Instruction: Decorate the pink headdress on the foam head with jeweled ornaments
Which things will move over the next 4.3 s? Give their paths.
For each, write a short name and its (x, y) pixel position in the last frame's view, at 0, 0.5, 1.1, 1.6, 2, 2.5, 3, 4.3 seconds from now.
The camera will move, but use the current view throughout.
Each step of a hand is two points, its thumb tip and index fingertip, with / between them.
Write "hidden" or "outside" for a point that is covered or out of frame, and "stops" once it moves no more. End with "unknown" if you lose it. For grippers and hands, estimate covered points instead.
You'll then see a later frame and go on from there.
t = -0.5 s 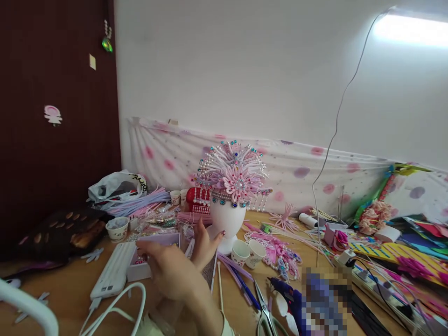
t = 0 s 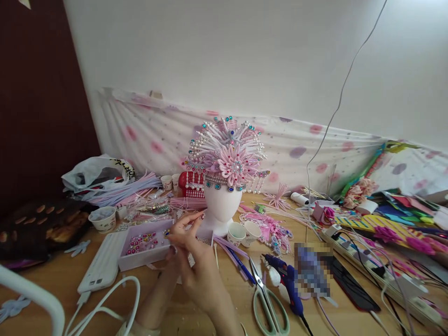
left hand: (201, 217)/(201, 215) (196, 213)/(197, 220) (213, 273)/(215, 271) (205, 265)/(210, 271) (205, 257)/(205, 265) (208, 250)/(207, 268) (143, 257)/(141, 263) (146, 233)/(154, 228)
right hand: (178, 251)/(165, 241) (194, 247)/(189, 245) (230, 254)/(220, 241) (236, 243)/(224, 243) (239, 250)/(233, 257) (390, 319)/(383, 327) (284, 271)/(282, 278) (249, 231)/(246, 227)

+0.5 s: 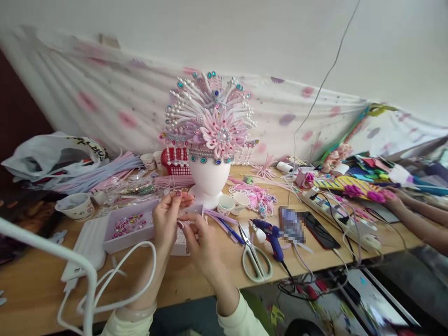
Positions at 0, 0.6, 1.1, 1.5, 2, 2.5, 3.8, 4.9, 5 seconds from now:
left hand: (182, 190)/(185, 196) (205, 243)/(207, 241) (196, 238)/(202, 242) (196, 231)/(196, 238) (198, 224)/(199, 239) (129, 239)/(129, 245) (128, 215)/(138, 209) (209, 241)/(207, 253) (193, 218)/(199, 231)
right hand: (184, 224)/(178, 222) (220, 226)/(210, 215) (226, 214)/(215, 215) (229, 221)/(223, 228) (364, 263)/(356, 268) (273, 235)/(271, 241) (239, 202)/(236, 198) unknown

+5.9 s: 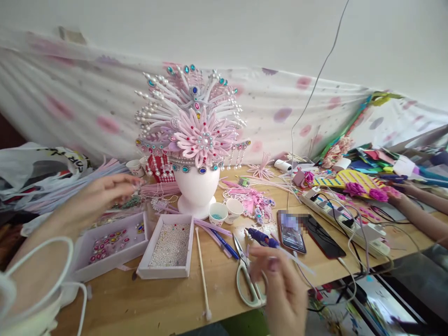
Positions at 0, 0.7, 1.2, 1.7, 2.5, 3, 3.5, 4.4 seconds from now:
small pale blue flower ornament: hidden hidden hidden (119, 160) (148, 177) (155, 152) (143, 162) hidden
left hand: (144, 186)/(142, 179) (134, 169)/(131, 170) (150, 172)/(150, 171) (118, 165)/(120, 160) (153, 181)/(154, 177) (153, 155)/(151, 150) (138, 162)/(146, 163) (170, 155)/(173, 150)
right hand: (267, 258)/(249, 254) (212, 225)/(202, 219) unknown

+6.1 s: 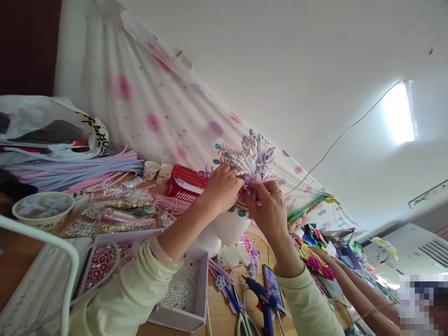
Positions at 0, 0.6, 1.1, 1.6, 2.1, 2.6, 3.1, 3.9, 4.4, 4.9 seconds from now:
small pale blue flower ornament: hidden hidden hidden hidden hidden hidden (205, 299) (224, 306) (235, 316) (238, 326)
left hand: (235, 186)/(242, 188) (238, 196)/(241, 188) (244, 189)/(243, 188) (239, 192)/(243, 183) (242, 194)/(242, 188) (229, 185)/(230, 183) (208, 290)/(198, 304) (235, 308)/(219, 308) (247, 316)/(225, 296) (244, 330)/(232, 325)
right hand: (249, 193)/(246, 185) (256, 191)/(252, 190) (254, 191)/(251, 189) (252, 192)/(249, 189) (317, 261)/(311, 251) (296, 287)/(290, 283) outside (286, 303)/(285, 289) (290, 303)/(290, 292) (288, 300)/(288, 288)

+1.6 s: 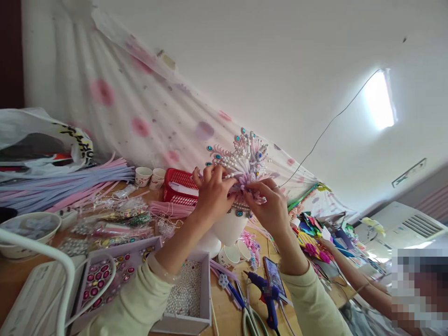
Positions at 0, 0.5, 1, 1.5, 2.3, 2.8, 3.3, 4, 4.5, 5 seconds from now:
small pale blue flower ornament: hidden hidden hidden (208, 304) (228, 305) (240, 314) (243, 323) (250, 315) (264, 299) (261, 268)
left hand: (234, 192)/(237, 183) (237, 194)/(237, 187) (224, 187)/(224, 185) (210, 295)/(201, 310) (239, 307)/(223, 308) (251, 312)/(228, 296) (249, 327)/(237, 323) (262, 313)/(242, 308) (276, 300)/(258, 293) (229, 258)/(237, 242)
right hand: (246, 191)/(244, 188) (312, 255)/(306, 245) (295, 281)/(289, 277) outside/(358, 320) (287, 292)/(286, 279) (291, 292)/(291, 281) (290, 289)/(288, 278) (338, 310)/(340, 303) (274, 312)/(259, 294) (273, 272)/(264, 260)

